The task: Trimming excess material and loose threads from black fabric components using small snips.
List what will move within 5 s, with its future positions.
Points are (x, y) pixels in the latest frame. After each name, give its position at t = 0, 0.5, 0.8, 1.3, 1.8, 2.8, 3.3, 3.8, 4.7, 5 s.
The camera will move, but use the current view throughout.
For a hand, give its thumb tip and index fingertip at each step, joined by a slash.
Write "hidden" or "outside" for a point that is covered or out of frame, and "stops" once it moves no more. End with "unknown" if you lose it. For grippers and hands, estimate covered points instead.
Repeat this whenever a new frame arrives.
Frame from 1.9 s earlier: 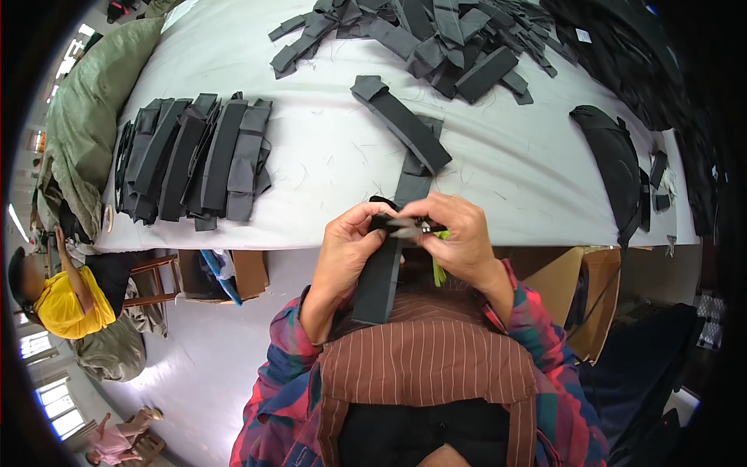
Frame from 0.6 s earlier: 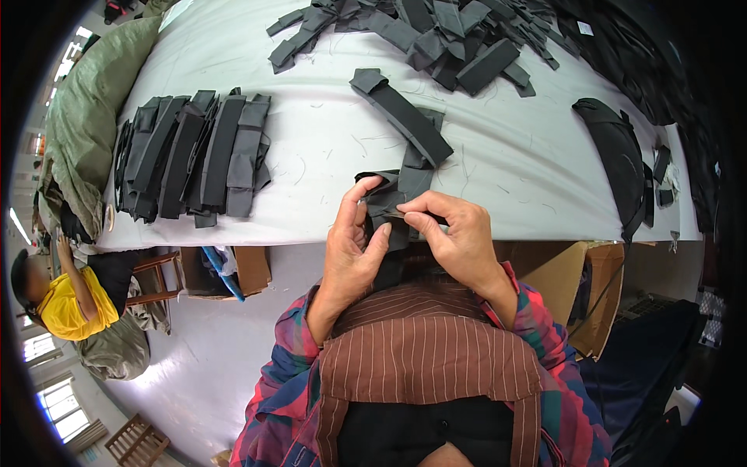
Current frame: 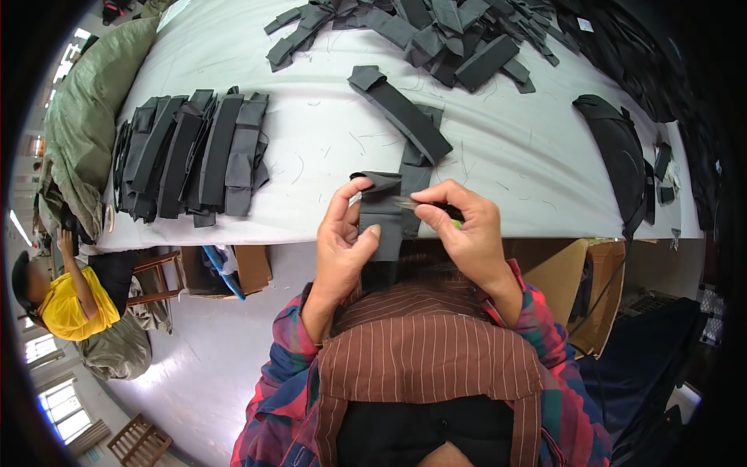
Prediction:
black padded fabric strap: (382, 231) (374, 229) (375, 229) (377, 231) (406, 209) (391, 214) (397, 193) (375, 183) (370, 183) (366, 186)
small thread snips with neon green ribbon: (425, 207) (421, 217) (421, 217) (449, 203) (451, 141) (438, 235) (467, 184) (422, 234) (409, 236) (429, 226)
left hand: (378, 229)/(367, 177) (367, 231)/(360, 182) (368, 231)/(361, 183) (366, 230)/(357, 181) (393, 262)/(375, 176) (373, 201)/(386, 196) (381, 228)/(383, 211) (383, 221)/(363, 215) stops
right hand: (418, 210)/(420, 204) (420, 218)/(425, 215) (419, 219)/(425, 216) (433, 215)/(432, 198) (429, 158)/(430, 161) (418, 228)/(403, 220) (444, 205)/(450, 163) (417, 238)/(414, 218) (401, 244)/(409, 231) (421, 231)/(430, 216)

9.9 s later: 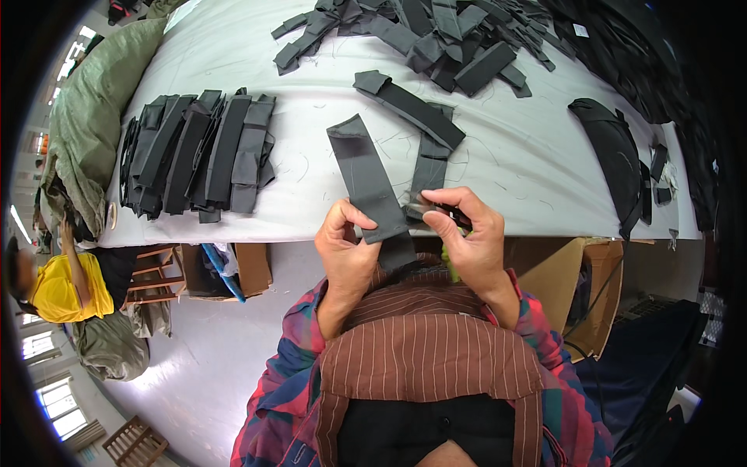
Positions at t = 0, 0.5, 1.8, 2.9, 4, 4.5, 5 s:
black padded fabric strap: (371, 191) (390, 203) (398, 211) (386, 198) (403, 207) (366, 197) (382, 204)
small thread snips with neon green ribbon: (439, 211) (425, 242) (443, 217) (439, 212) (419, 213) (452, 181) (440, 165)
left hand: (388, 224)/(370, 227) (391, 235)/(369, 233) (395, 244)/(379, 242) (378, 223)/(373, 206) (395, 236)/(392, 223) (356, 221)/(351, 210) (363, 236)/(358, 220)
right hand: (422, 216)/(428, 203) (423, 251)/(422, 231) (422, 233)/(423, 207) (427, 218)/(433, 203) (412, 215)/(416, 205) (436, 181)/(435, 172) (421, 165)/(422, 171)

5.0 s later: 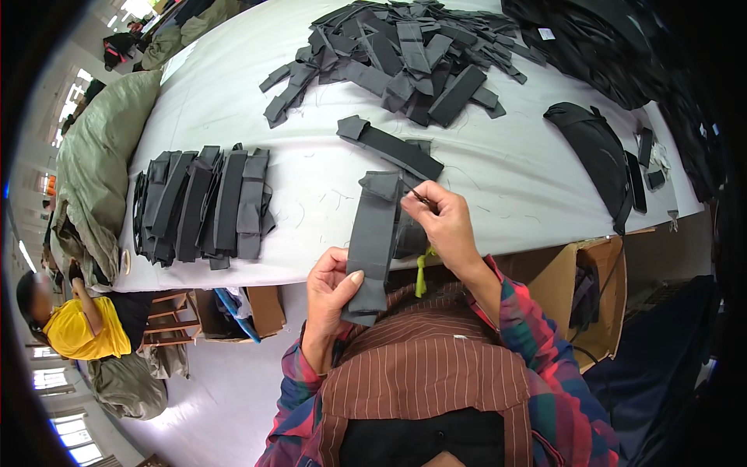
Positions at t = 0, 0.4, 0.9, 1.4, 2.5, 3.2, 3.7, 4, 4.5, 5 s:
black padded fabric strap: (372, 243) (386, 234) (393, 238) (377, 222) (390, 229) stops
small thread snips with neon green ribbon: (423, 200) (416, 239) (418, 239) (411, 230) (438, 243) (438, 242) (433, 241) (425, 242) stops
left hand: (358, 274)/(352, 259) (391, 275)/(389, 258) (397, 262)/(395, 236) (389, 229)/(372, 205) (403, 239)/(393, 219) (395, 245)/(390, 220) (395, 244)/(391, 217) (393, 240)/(389, 216) (396, 239)/(390, 215) (398, 237)/(391, 216)
right hand: (405, 202)/(407, 207) (399, 246)/(402, 215) (410, 247)/(403, 214) (412, 235)/(401, 200) (429, 246)/(436, 239) (443, 244)/(443, 238) (430, 243)/(437, 241) (422, 247)/(422, 240) (427, 243)/(425, 233) (425, 251)/(418, 241)

